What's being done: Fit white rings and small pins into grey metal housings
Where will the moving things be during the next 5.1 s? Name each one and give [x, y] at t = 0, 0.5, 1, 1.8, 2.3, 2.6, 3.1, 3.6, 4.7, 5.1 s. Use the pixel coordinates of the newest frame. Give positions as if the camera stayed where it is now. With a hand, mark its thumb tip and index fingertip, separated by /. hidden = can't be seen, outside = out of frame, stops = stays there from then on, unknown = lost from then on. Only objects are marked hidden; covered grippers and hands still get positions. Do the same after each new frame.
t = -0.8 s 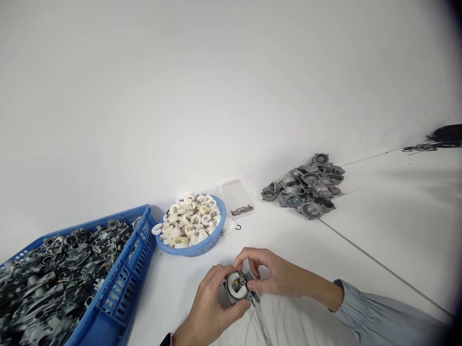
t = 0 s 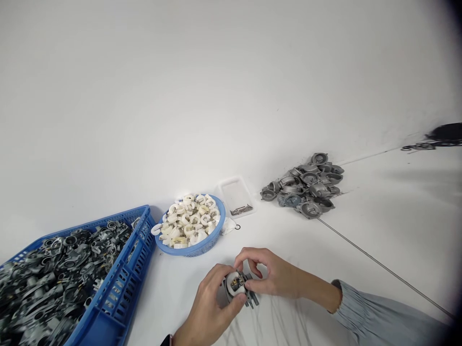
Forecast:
grey metal housing with white ring: [237, 287] [236, 286] [236, 287] [236, 287] [236, 287] [236, 287] [236, 286] [237, 286] [241, 301] [242, 306]
left hand: [241, 291]/[240, 276] [240, 291]/[241, 278] [242, 291]/[240, 277] [242, 293]/[241, 276] [240, 297]/[239, 273] [241, 299]/[238, 271] [241, 297]/[238, 271] [240, 298]/[238, 272] [245, 307]/[235, 277] [245, 311]/[234, 281]
right hand: [251, 286]/[237, 273] [253, 286]/[238, 274] [253, 289]/[236, 274] [251, 288]/[236, 275] [252, 287]/[235, 272] [251, 286]/[234, 271] [252, 286]/[235, 273] [251, 284]/[236, 273] [242, 273]/[242, 279] [242, 279]/[247, 285]

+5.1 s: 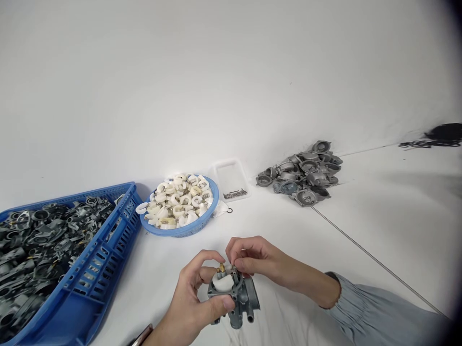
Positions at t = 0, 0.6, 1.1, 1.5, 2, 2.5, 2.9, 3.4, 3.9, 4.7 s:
grey metal housing with white ring: [231, 291] [227, 290] [228, 306] [226, 287] [224, 264] [222, 264] [222, 264] [227, 269] stops
left hand: [235, 298]/[223, 265] [241, 306]/[223, 278] [247, 327]/[228, 303] [239, 305]/[222, 270] [230, 276]/[220, 243] [227, 279]/[224, 250] [229, 280]/[229, 252] [235, 287]/[233, 256] stops
right hand: [234, 265]/[237, 270] [237, 296]/[228, 271] [245, 313]/[228, 290] [241, 286]/[227, 272] [234, 259]/[223, 253] [235, 259]/[221, 252] [238, 260]/[221, 251] [243, 261]/[223, 246] stops

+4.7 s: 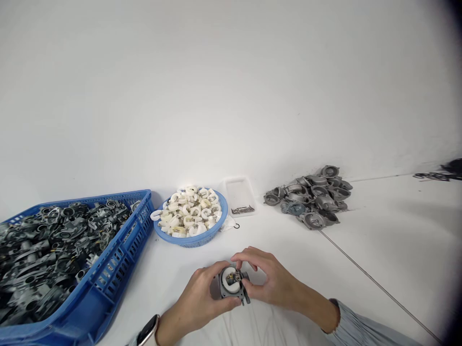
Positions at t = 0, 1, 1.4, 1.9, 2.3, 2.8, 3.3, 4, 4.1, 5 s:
right hand: [249, 281]/[230, 261] [249, 283]/[229, 265] [249, 285]/[231, 260] [248, 285]/[232, 255] [248, 285]/[233, 261] [250, 293]/[229, 266] [249, 286]/[231, 270] [247, 287]/[230, 274] stops

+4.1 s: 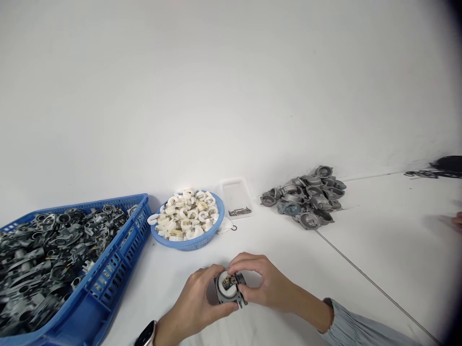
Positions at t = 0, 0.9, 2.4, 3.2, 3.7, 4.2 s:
left hand: [233, 305]/[230, 278] [234, 306]/[230, 278] [233, 306]/[229, 279] [234, 307]/[227, 284] [230, 306]/[231, 280] [211, 263]/[216, 270]
right hand: [244, 289]/[227, 277] [244, 287]/[226, 277] [240, 285]/[226, 280] [246, 289]/[227, 275] [244, 298]/[224, 271] [240, 312]/[209, 271]

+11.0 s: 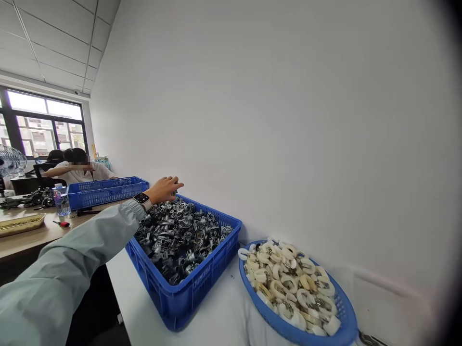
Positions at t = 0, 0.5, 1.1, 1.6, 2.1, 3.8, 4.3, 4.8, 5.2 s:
grey metal housing: hidden [265, 290] outside outside outside hidden hidden outside outside
white plastic ring: [244, 254] [244, 254] [244, 254] [244, 254] [244, 254] [244, 254] [245, 251] [279, 306] outside
left hand: [176, 195]/[183, 187] [259, 301]/[277, 303] outside outside outside unknown

